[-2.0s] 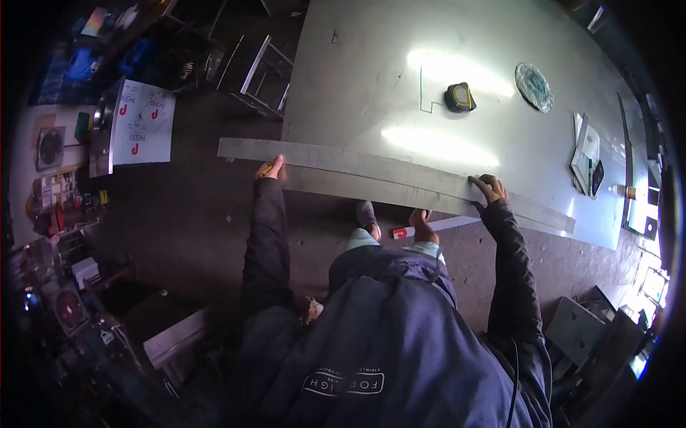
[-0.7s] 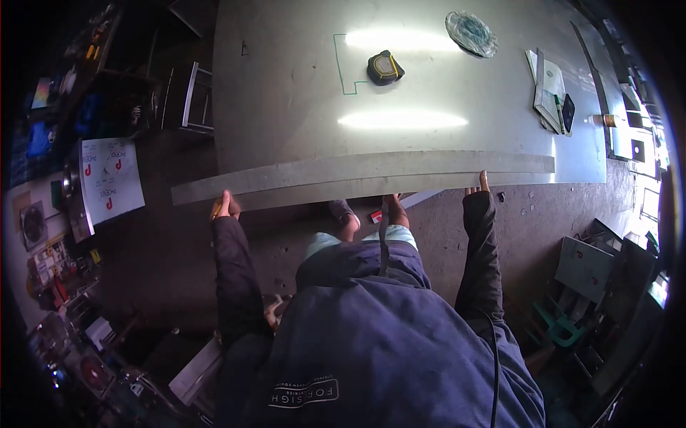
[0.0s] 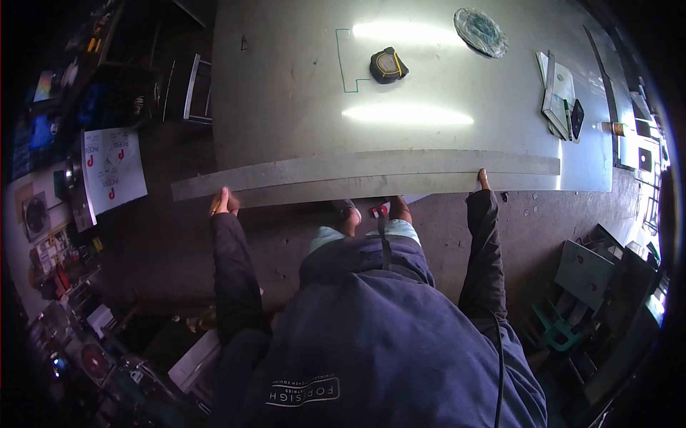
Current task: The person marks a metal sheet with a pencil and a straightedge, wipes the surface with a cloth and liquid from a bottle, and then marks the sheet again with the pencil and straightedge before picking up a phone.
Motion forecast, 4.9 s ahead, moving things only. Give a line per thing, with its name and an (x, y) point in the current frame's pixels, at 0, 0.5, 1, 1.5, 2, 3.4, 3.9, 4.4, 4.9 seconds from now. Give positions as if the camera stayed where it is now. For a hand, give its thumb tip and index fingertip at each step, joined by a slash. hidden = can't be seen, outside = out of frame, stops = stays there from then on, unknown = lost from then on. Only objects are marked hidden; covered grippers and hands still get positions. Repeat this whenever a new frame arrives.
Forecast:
long metal straightedge: (369, 164) (366, 164) (366, 164) (363, 163) (363, 164) (364, 162) (340, 157) stops
yellow pencil: (214, 205) (215, 205) (215, 205) (217, 205) (217, 205) (218, 205) (219, 203) (213, 229) (231, 206)
left hand: (222, 188)/(223, 190) (224, 188)/(225, 192) (221, 188)/(225, 192) (224, 188)/(226, 194) (225, 189)/(226, 195) (225, 189)/(226, 193) (224, 187)/(226, 190) (209, 209)/(201, 212) (230, 200)/(227, 203)

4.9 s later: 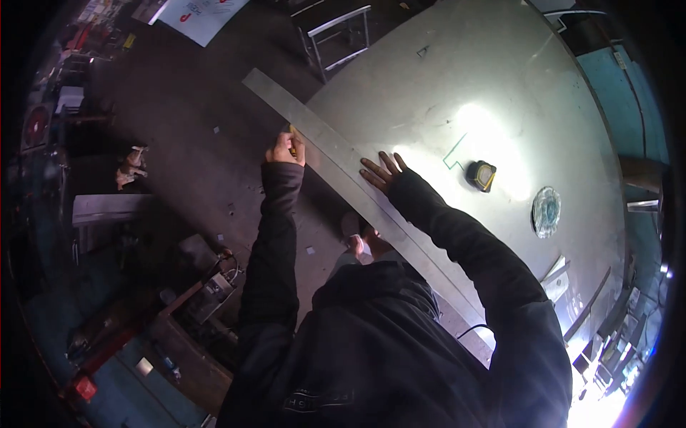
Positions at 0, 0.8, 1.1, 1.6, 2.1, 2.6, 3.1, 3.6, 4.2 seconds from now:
yellow pencil: (294, 141) hidden hidden (421, 293) (463, 279) (460, 287) hidden hidden (411, 323)
left hand: (298, 137)/(292, 135) (413, 247)/(409, 242) (415, 237)/(409, 236) (433, 282)/(427, 284) (464, 284)/(453, 277) (462, 292)/(451, 282) (433, 266)/(425, 262) (469, 302)/(463, 303) (417, 324)/(416, 313)
right hand: (395, 196)/(366, 168) (389, 190)/(368, 174) (388, 189)/(363, 171) (391, 190)/(361, 171) (393, 199)/(373, 188) (461, 265)/(431, 245) (443, 251)/(426, 240) (450, 253)/(428, 242) (450, 258)/(429, 240)

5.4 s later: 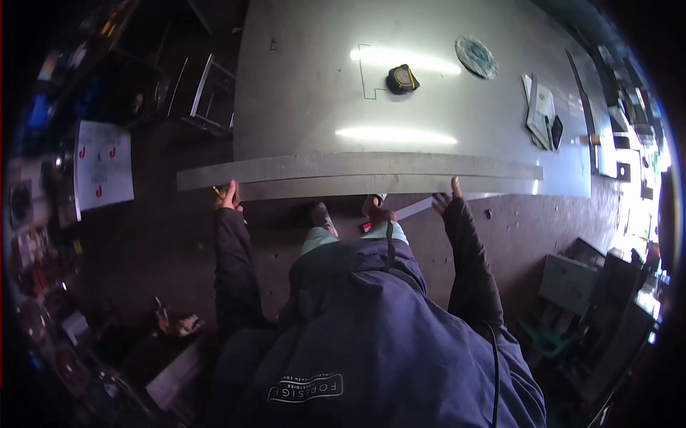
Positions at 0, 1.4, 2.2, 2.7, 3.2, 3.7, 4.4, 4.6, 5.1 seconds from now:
long metal straightedge: (368, 163) (370, 177) (366, 182) (363, 183) (361, 183) (364, 181) (354, 181) (350, 174) (350, 174)
yellow pencil: (220, 194) (225, 202) (225, 204) (223, 200) (224, 202) (225, 202) (224, 201) (226, 203) (228, 222)
left hand: (230, 180)/(232, 182) (239, 191)/(236, 193) (238, 191)/(237, 195) (240, 192)/(237, 195) (240, 191)/(237, 195) (239, 191)/(237, 194) (238, 190)/(237, 193) (238, 189)/(238, 193) (215, 211)/(229, 214)
right hand: (455, 178)/(444, 183) (460, 181)/(459, 181) (453, 181)/(455, 180) (455, 183)/(455, 185) (456, 181)/(457, 182) (454, 181)/(455, 183) (370, 174)/(342, 168) (360, 185)/(331, 183) unknown

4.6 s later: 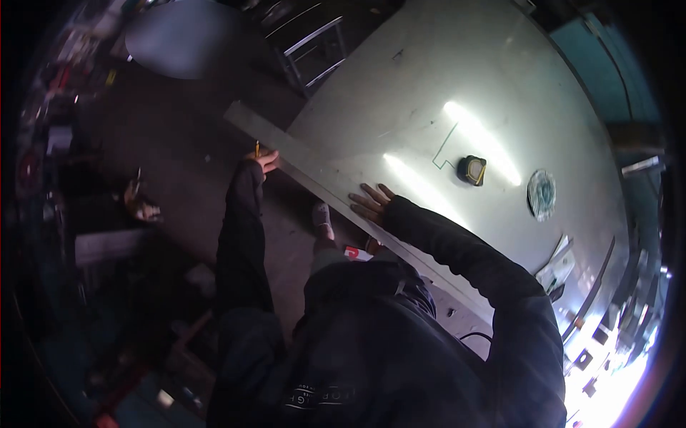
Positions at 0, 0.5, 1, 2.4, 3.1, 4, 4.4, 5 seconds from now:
yellow pencil: (257, 153) (248, 173) (279, 175) (364, 258) (420, 273) (390, 264) (379, 261) (389, 261)
left hand: (276, 151)/(273, 152) (245, 157)/(254, 167) (281, 164)/(274, 156) (370, 254)/(367, 247) (420, 272)/(417, 267) (418, 250)/(387, 257) (407, 257)/(378, 253) (394, 253)/(392, 246)

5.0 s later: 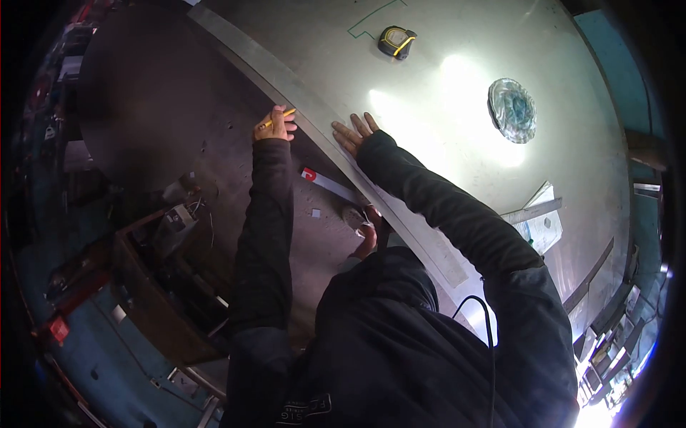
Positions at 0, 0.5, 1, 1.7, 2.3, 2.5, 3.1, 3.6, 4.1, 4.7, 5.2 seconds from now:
long metal straightedge: (312, 111) (312, 111) (312, 111) (312, 111) (304, 91) (300, 94) (438, 19) (556, 288) (583, 296) (606, 309) (606, 309)
yellow pencil: (275, 119) hidden hidden hidden (247, 252) (248, 239) (200, 144) (232, 100) (257, 123) (307, 105) (314, 80)
left hand: (276, 104)/(286, 107) (365, 182)/(361, 189) (397, 222)/(393, 223) (422, 248)/(425, 244) (245, 244)/(254, 243) (248, 231)/(256, 230) (198, 137)/(204, 134) (231, 94)/(236, 93) (257, 114)/(263, 119) (307, 100)/(316, 92) (312, 81)/(325, 68)
right hand: (356, 154)/(337, 130) (354, 152)/(334, 132) (357, 147)/(335, 130) (355, 151)/(335, 132) (339, 172)/(349, 125) (338, 174)/(353, 130) (375, 223)/(404, 216) (446, 295)/(460, 307) (498, 298)/(504, 307) (535, 279)/(542, 282) (484, 215)/(489, 211)

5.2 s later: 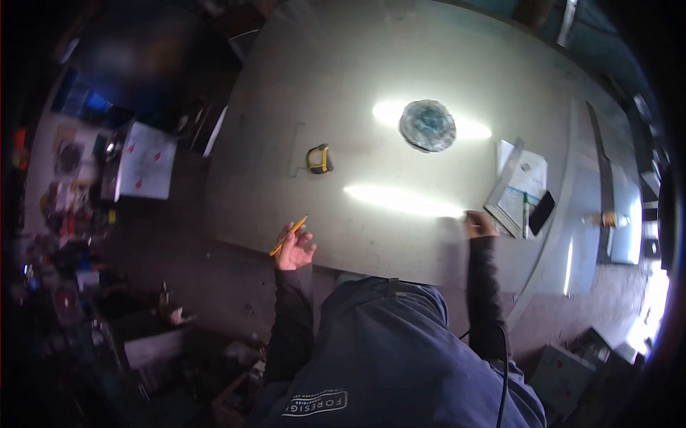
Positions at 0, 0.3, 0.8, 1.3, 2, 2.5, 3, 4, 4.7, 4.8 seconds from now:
yellow pencil: (288, 235) (318, 234) (429, 395) outside outside outside (564, 401) (605, 313) (579, 351) (571, 359)
small cloth rag: hidden hidden hidden hidden hidden hidden hidden (598, 375) (587, 388) (585, 389)
left hand: (288, 237)/(288, 224) (326, 232)/(332, 227) (419, 402)/(432, 405) outside outside outside outside (609, 308)/(605, 310) (582, 347)/(580, 348) (574, 355)/(572, 355)
right hand: (467, 219)/(468, 213) (377, 232)/(377, 231) (498, 291)/(496, 289) (482, 393)/(481, 392) (484, 424)/(483, 422) (515, 416)/(513, 414) (555, 405)/(555, 404) (599, 373)/(597, 380) (596, 376)/(599, 376) (591, 373)/(591, 373)

